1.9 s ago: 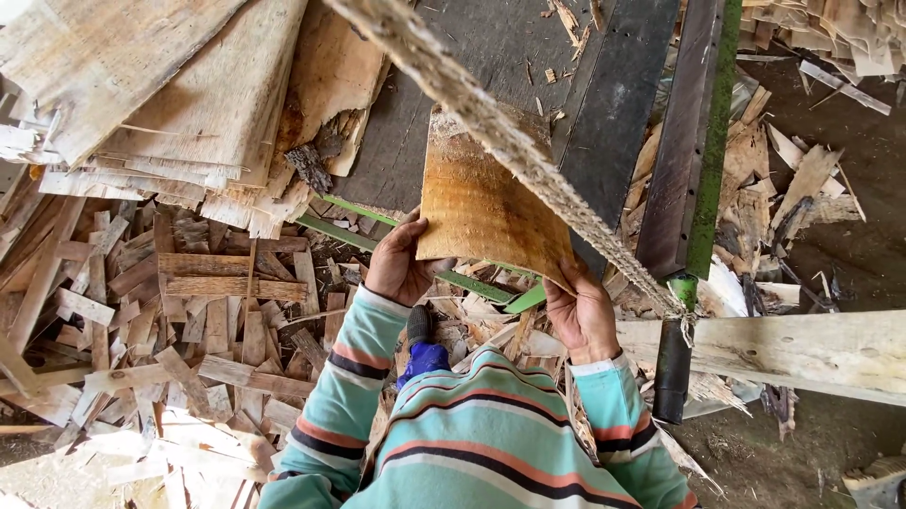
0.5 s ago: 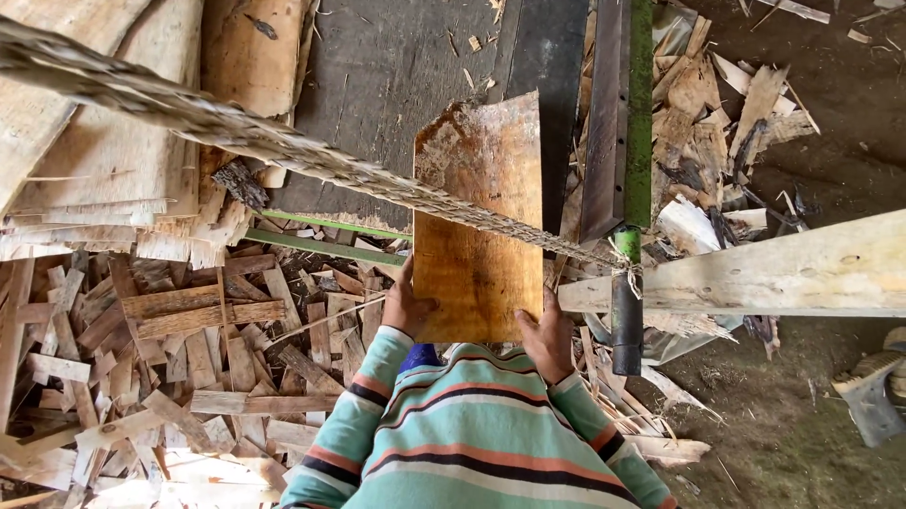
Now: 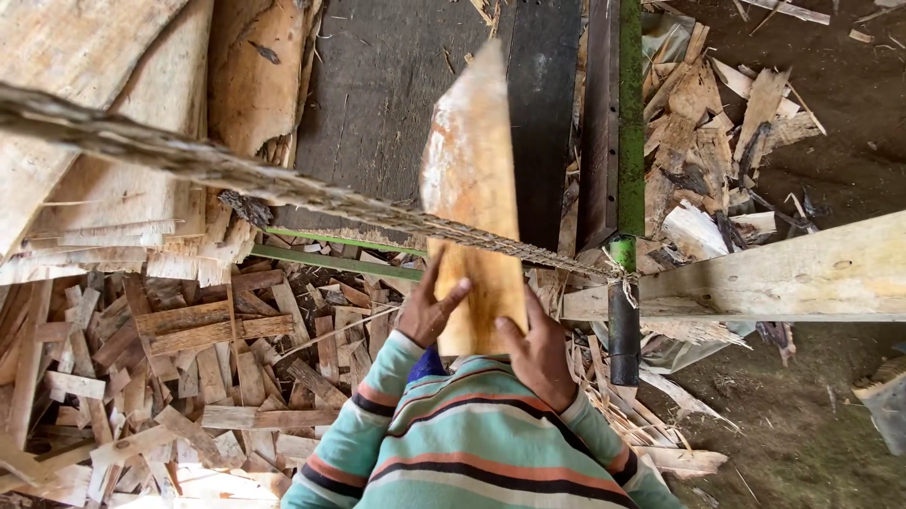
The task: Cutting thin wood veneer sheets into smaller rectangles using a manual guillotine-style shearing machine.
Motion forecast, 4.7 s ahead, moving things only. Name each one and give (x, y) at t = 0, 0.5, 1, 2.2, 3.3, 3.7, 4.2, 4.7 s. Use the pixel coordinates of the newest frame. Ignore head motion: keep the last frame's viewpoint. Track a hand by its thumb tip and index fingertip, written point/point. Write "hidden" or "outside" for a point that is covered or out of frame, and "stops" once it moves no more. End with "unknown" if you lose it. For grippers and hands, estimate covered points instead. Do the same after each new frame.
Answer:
orange-brown wood veneer sheet: (474, 212) (428, 229) (471, 199) (535, 136) (528, 126) (529, 128) (536, 121) (528, 123)
green guillotine blade lever with black handle: (619, 141) (619, 141) (619, 141) (630, 129) (622, 125) (624, 120) (633, 110) (622, 103)
left hand: (464, 286)/(436, 247) (380, 291)/(384, 280) (426, 285)/(417, 254) (503, 195)/(492, 176) (502, 183)/(489, 163) (501, 181)/(486, 163) (505, 179)/(491, 162) (508, 176)/(489, 161)
right hand: (500, 317)/(518, 277) (510, 298)/(511, 281) (529, 298)/(536, 279) (591, 330)/(633, 301) (577, 326)/(625, 294) (580, 326)/(628, 295) (580, 329)/(631, 297) (583, 320)/(633, 287)

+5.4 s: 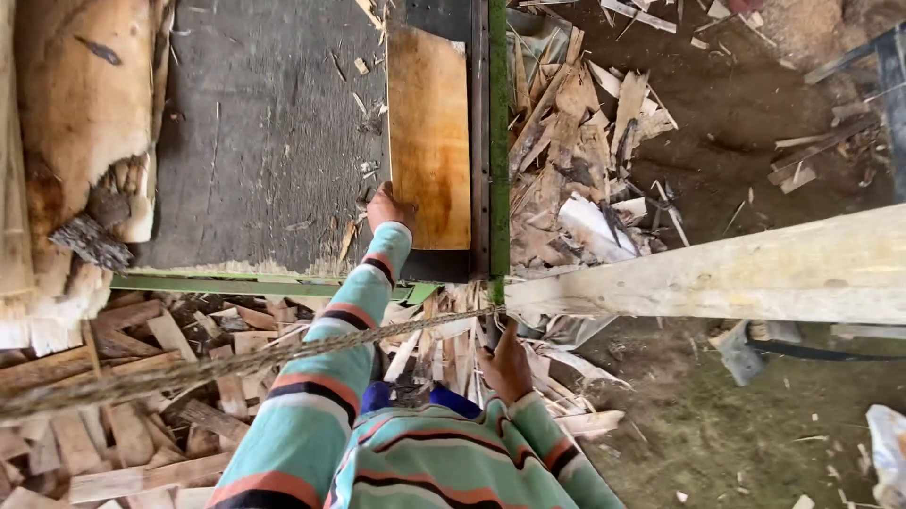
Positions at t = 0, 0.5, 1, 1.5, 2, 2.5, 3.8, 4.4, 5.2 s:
orange-brown wood veneer sheet: (429, 141) (446, 175) (456, 167) (453, 154) (451, 148) (453, 161) (452, 149) (453, 144) (462, 142)
green guillotine blade lever with black handle: (493, 141) (506, 143) (518, 141) (531, 122) (546, 114) (532, 128) (544, 125) (548, 131) (533, 140)
left hand: (414, 211)/(399, 195) (429, 228)/(414, 212) (443, 226)/(424, 188) (446, 218)/(422, 177) (453, 212)/(425, 172) (449, 214)/(423, 176) (454, 212)/(426, 172) (456, 212)/(428, 172) (461, 212)/(434, 176)
right hand: (482, 354)/(513, 322) (501, 354)/(530, 315) (500, 354)/(532, 315) (497, 348)/(536, 308) (505, 345)/(541, 303) (504, 347)/(538, 305) (502, 350)/(544, 308) (506, 349)/(546, 310) (513, 335)/(555, 295)

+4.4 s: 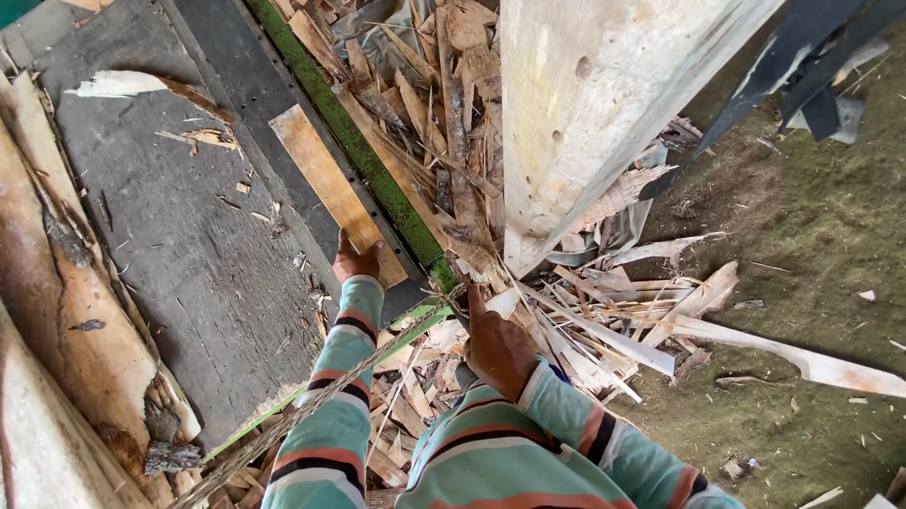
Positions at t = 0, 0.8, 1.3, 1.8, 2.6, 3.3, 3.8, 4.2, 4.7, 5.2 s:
orange-brown wood veneer sheet: (337, 197) (352, 187) (355, 213) (325, 191) (372, 193) (377, 192) (372, 185) (367, 187) (352, 229) (353, 246)
green guillotine blade lever with black handle: (357, 148) (365, 160) (361, 158) (351, 157) (360, 176) (366, 176) (363, 179) (371, 174) (360, 190) (343, 169)
left hand: (383, 245)/(338, 231) (387, 241)/(346, 229) (377, 266)/(337, 252) (362, 264)/(363, 269) (401, 248)/(366, 238) (398, 255)/(370, 235) (402, 243)/(360, 234) (401, 242)/(360, 233) (391, 286)/(355, 278) (402, 325)/(398, 311)
right hand: (468, 342)/(480, 284) (466, 325)/(478, 267) (480, 329)/(486, 275) (478, 330)/(482, 275) (474, 335)/(475, 280) (478, 331)/(480, 280) (473, 330)/(478, 277) (486, 324)/(485, 278) (480, 332)/(479, 291) (468, 327)/(471, 290)

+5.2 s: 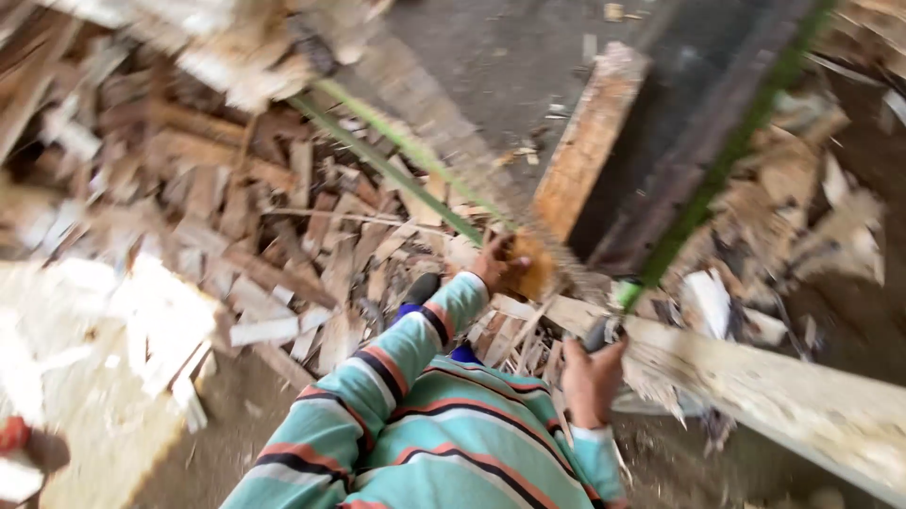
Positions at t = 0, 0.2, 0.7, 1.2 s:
orange-brown wood veneer sheet: (573, 170) (555, 155) (248, 238) (179, 192)
green guillotine blade lever with black handle: (708, 156) (727, 156) (683, 176) (675, 173)
left hand: (522, 257)/(525, 243) (497, 276)/(495, 254) (281, 343)/(276, 329) (299, 333)/(322, 313)
right hand: (572, 342)/(606, 330) (582, 338)/(617, 326) (563, 328)/(594, 318) (603, 366)/(591, 342)

